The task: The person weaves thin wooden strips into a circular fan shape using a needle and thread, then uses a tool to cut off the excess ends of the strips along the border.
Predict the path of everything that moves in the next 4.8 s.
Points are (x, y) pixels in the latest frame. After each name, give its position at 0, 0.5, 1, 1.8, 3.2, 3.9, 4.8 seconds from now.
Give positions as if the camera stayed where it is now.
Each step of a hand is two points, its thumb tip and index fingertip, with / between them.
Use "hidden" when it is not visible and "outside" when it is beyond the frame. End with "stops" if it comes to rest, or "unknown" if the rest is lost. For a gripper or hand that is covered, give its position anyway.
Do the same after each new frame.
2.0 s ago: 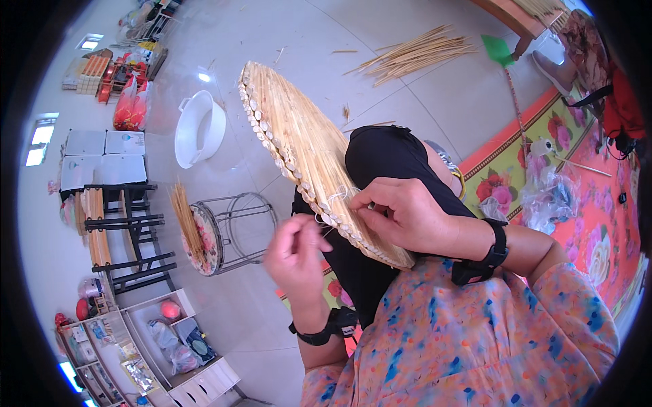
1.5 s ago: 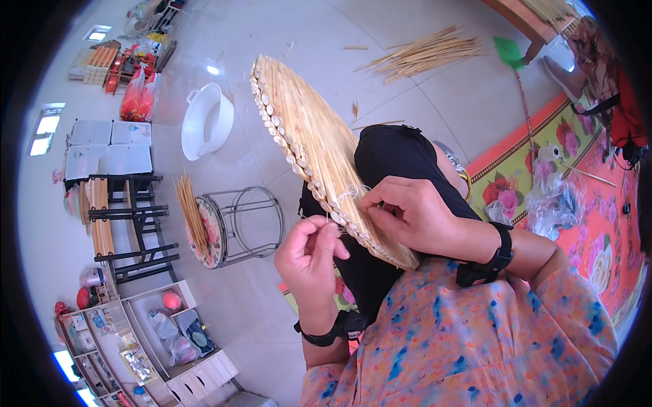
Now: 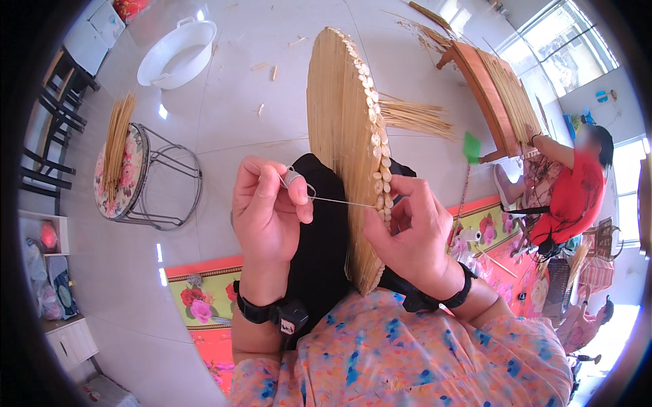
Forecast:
round woven straw disc: (348, 148) (347, 148) (349, 152) (348, 145) (347, 146) (349, 139) (358, 123)
metal sewing needle: (282, 180) (255, 144) (290, 166) (348, 204) (361, 212) (358, 213) (317, 228)
white thread: (338, 201) (337, 199) (327, 197) (359, 202) (342, 202) (332, 200) (321, 243)
left hand: (257, 169)/(275, 173) (269, 151)/(277, 161) (259, 191)/(264, 170) (342, 213)/(339, 208) (347, 223)/(346, 213) (343, 224)/(346, 216) (308, 230)/(311, 224)
right hand: (365, 213)/(387, 183) (373, 216)/(394, 195) (378, 221)/(396, 181) (388, 226)/(407, 181) (384, 226)/(406, 182) (369, 230)/(392, 184) (346, 241)/(374, 180)

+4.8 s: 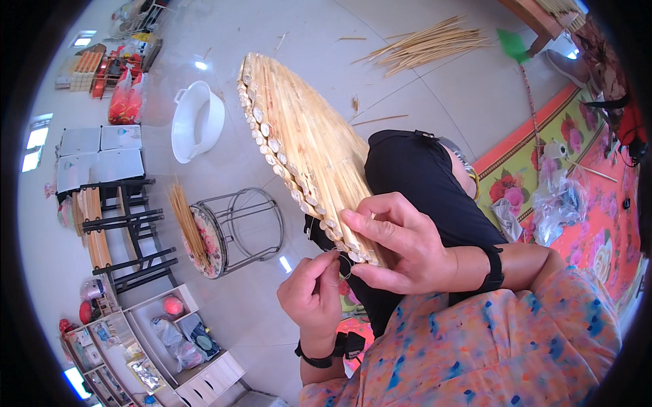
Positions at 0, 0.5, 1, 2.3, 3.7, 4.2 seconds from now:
round woven straw disc: (311, 153) (309, 153) (308, 154) (314, 151) (340, 165) (320, 151)
left hand: (331, 260)/(331, 254) (326, 256)/(323, 249) (327, 252)/(325, 245) (325, 242)/(322, 242) (333, 231)/(304, 219) (256, 196)/(236, 182)
right hand: (357, 267)/(346, 212) (356, 265)/(342, 211) (358, 264)/(342, 212) (352, 262)/(339, 207) (373, 263)/(345, 240) (381, 249)/(362, 234)

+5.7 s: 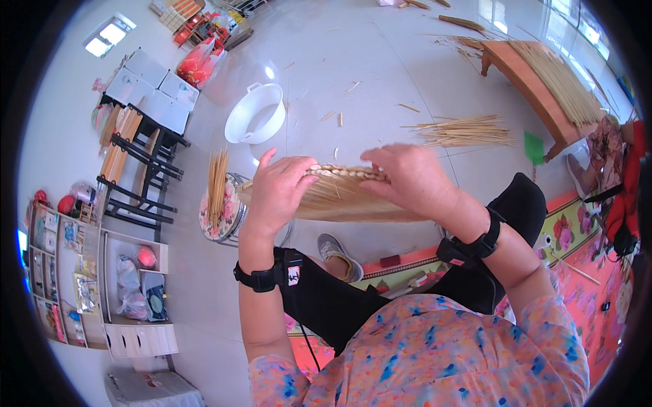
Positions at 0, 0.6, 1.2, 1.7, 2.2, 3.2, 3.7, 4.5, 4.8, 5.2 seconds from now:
round woven straw disc: (338, 195) (337, 208) (354, 190) (342, 189) (343, 186) (353, 181) (354, 179) (353, 178) (352, 180) (358, 182)
pliers with reddish-brown handles: hidden hidden hidden hidden (328, 304) (386, 203) (386, 199) (388, 195) (386, 201) (327, 219)
left hand: (313, 174)/(311, 161) (334, 177)/(333, 160) (282, 227)/(278, 220) (347, 312)/(337, 306) (329, 305)/(330, 305) (394, 227)/(390, 218) (398, 221)/(392, 211) (400, 216)/(393, 213) (396, 225)/(389, 224) (345, 239)/(340, 244)
right hand: (370, 180)/(370, 155) (360, 193)/(373, 188) (399, 172)/(409, 170) (402, 176)/(414, 175) (380, 176)/(401, 177) (396, 183)/(408, 181) (402, 191)/(405, 179) (384, 159)/(401, 171) (382, 161)/(401, 178) (390, 152)/(410, 172)

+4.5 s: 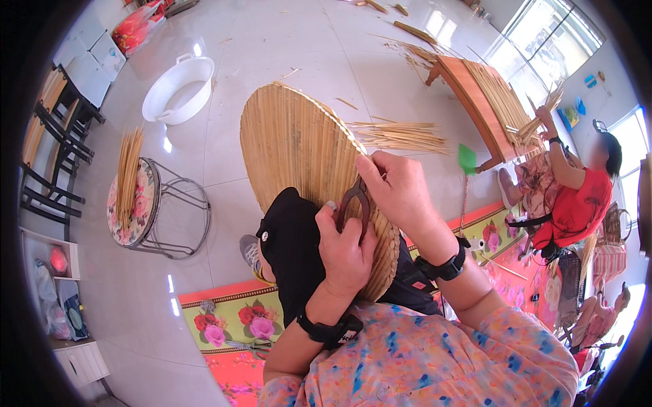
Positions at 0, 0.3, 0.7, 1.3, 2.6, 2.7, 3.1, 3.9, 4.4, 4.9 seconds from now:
white thread: hidden hidden hidden hidden hidden hidden (318, 181) (298, 257) (307, 234) (325, 233)
pliers with reddish-brown handles: (356, 201) (353, 208) (285, 229) (353, 204) (342, 215) (342, 216) (281, 249) (238, 293) hidden hidden
left hand: (368, 226)/(361, 222) (364, 236)/(357, 235) (310, 255)/(303, 261) (362, 228)/(358, 218) (353, 241)/(349, 244) (354, 242)/(349, 245) (302, 262)/(295, 274) (248, 298)/(246, 300) (229, 252)/(224, 242) (299, 234)/(303, 226)
right hand: (364, 160)/(376, 176) (362, 163)/(376, 183) (373, 153)/(385, 177) (374, 157)/(388, 177) (360, 171)/(370, 185) (360, 171)/(370, 185) (367, 161)/(376, 174) (334, 247)/(328, 242) (332, 240)/(331, 233) (340, 234)/(340, 223)

